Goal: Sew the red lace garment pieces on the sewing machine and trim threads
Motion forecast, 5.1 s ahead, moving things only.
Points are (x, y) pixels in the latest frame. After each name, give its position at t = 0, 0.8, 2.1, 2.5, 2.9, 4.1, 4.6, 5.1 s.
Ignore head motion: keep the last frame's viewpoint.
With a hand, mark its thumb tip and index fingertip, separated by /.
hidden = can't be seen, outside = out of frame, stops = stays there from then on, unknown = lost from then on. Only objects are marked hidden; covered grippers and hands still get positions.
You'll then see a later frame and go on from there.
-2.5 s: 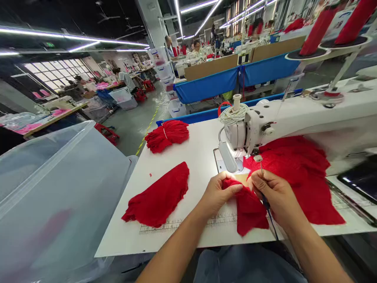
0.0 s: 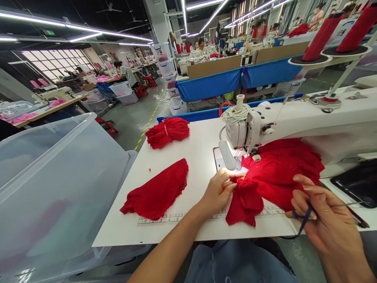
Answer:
small red lace garment piece: (244, 200) (240, 198) (241, 197) (240, 199) (239, 201) (243, 188) (239, 195) (240, 198)
wooden-handled awl with dark strap: (312, 211) (291, 210) (265, 199) (263, 197) (264, 196) (288, 209) (304, 213) hidden
left hand: (241, 184)/(244, 181) (234, 178)/(226, 176) (241, 182)/(234, 184) (236, 181)/(229, 186) (241, 186)/(234, 183) (236, 176)/(228, 177) (226, 171)/(223, 172) (241, 191)/(236, 183)
right hand: (315, 193)/(309, 191) (296, 189)/(289, 199) (253, 178)/(256, 192) (256, 175)/(264, 192) (258, 174)/(266, 192) (285, 191)/(281, 199) (308, 191)/(301, 194) unknown

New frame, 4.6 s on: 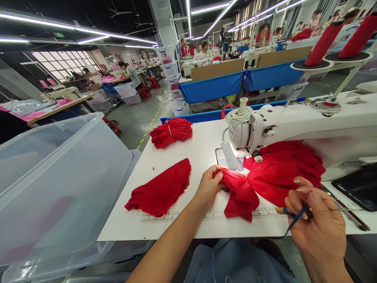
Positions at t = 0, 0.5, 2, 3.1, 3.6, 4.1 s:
small red lace garment piece: (241, 194) (242, 197) (244, 199) (240, 199) (237, 198) (242, 206)
wooden-handled awl with dark strap: (303, 211) hidden (368, 250) hidden hidden (321, 222)
metal scissors with red handles: (348, 211) (348, 211) (346, 223) hidden hidden (356, 212)
left hand: (228, 170)/(226, 171) (243, 190)/(238, 182) (238, 192)/(239, 197) (237, 228)/(236, 234) (219, 183)/(223, 183) (229, 187)/(233, 187)

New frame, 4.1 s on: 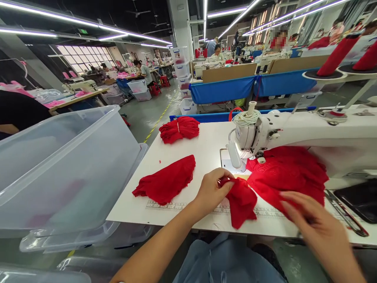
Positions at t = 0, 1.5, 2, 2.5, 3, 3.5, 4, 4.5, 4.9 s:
small red lace garment piece: (242, 201) (250, 206) (246, 203) (244, 201) (246, 200) (246, 199) (246, 201) (240, 198) (232, 189)
wooden-handled awl with dark strap: (315, 222) (282, 208) (276, 207) (272, 203) (267, 200) (273, 201) (269, 204) (272, 200) (260, 207)
left hand: (231, 183)/(234, 183) (245, 186)/(238, 185) (245, 181)/(239, 183) (232, 179)/(232, 181) (243, 184)/(235, 186) (221, 181)/(227, 180) (222, 186)/(228, 183) (224, 174)/(222, 178) (220, 166)/(231, 172)
right hand: (272, 205)/(269, 196) (261, 192)/(259, 189) (258, 192)/(254, 188) (254, 186)/(252, 186) (255, 179)/(251, 178) (260, 189)/(257, 191) (260, 190)/(256, 189) (259, 185)/(255, 184) (243, 197)/(243, 192)

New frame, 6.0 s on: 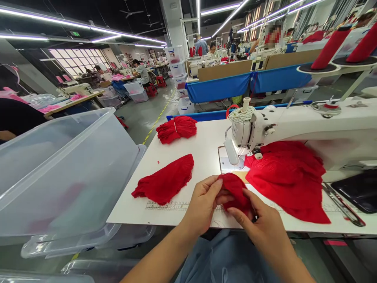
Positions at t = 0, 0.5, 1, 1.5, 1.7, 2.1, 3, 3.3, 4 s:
small red lace garment piece: (234, 194) (234, 205) (222, 195) (224, 194) (226, 191) (233, 185) (238, 186) (237, 186) (236, 190)
wooden-handled awl with dark strap: (256, 216) (258, 216) (271, 206) (255, 210) (265, 206) (278, 201) (280, 200) (272, 202) (270, 198)
left hand: (228, 179)/(232, 185) (220, 192)/(227, 195) (212, 176)/(216, 178) (220, 180)/(226, 181) (223, 177)/(232, 179) (222, 168)/(228, 169) (225, 170)/(226, 172) (240, 180)/(233, 173) (240, 179)/(236, 177)
right hand: (234, 203)/(233, 196) (246, 202)/(236, 190) (252, 191)/(250, 190) (238, 199)/(237, 191) (245, 193)/(244, 192) (263, 185)/(261, 185) (264, 184)/(264, 183) (258, 184)/(253, 179) (253, 182)/(250, 184)

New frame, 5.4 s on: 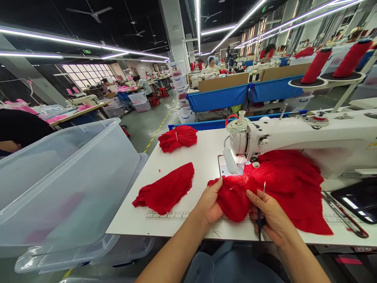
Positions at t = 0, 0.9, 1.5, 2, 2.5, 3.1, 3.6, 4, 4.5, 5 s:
small red lace garment piece: (234, 197) (238, 194) (242, 195) (238, 198) (239, 198) (240, 204) (238, 205) (238, 202) (238, 207) (239, 209)
wooden-handled awl with dark strap: (262, 208) (268, 209) (276, 214) (271, 209) (314, 250) (276, 210) (270, 215) (258, 210) (254, 214) (256, 209)
left hand: (226, 175)/(228, 178) (224, 173)/(224, 173) (227, 176)/(226, 178) (232, 182)/(234, 182) (239, 189)/(244, 187) (223, 178)/(228, 181) (236, 185)/(236, 183) (239, 193)/(243, 186) (231, 195)/(224, 172) (238, 189)/(237, 191)
right hand: (244, 190)/(255, 198) (255, 188)/(263, 198) (262, 191)/(271, 200) (255, 195)/(252, 195) (284, 245)/(281, 232) (257, 194)/(258, 197) (252, 198)/(251, 195) (245, 195)/(246, 197) (236, 202)/(239, 194) (245, 197)/(239, 192)

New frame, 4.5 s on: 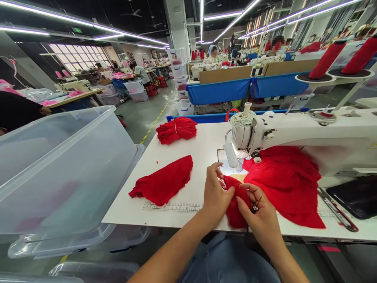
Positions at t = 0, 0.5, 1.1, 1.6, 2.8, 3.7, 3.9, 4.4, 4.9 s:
small red lace garment piece: (237, 200) (238, 202) (244, 191) (253, 191) (241, 182) (247, 186) (245, 185) stops
large stack of red lace pieces: (286, 178) (286, 178) (286, 178) (295, 165) (284, 167) stops
left hand: (230, 188)/(225, 165) (238, 183)/(237, 185) (237, 171)/(237, 174) (238, 174)/(242, 173) (236, 170)/(238, 172) (240, 171)/(241, 173) stops
right hand: (236, 196)/(239, 188) (245, 191)/(239, 186) (253, 181)/(245, 176) (269, 168)/(260, 157) (247, 181)/(244, 179) (258, 182)/(252, 185) (252, 192)/(244, 175) (252, 189)/(241, 175) (250, 188)/(240, 175)

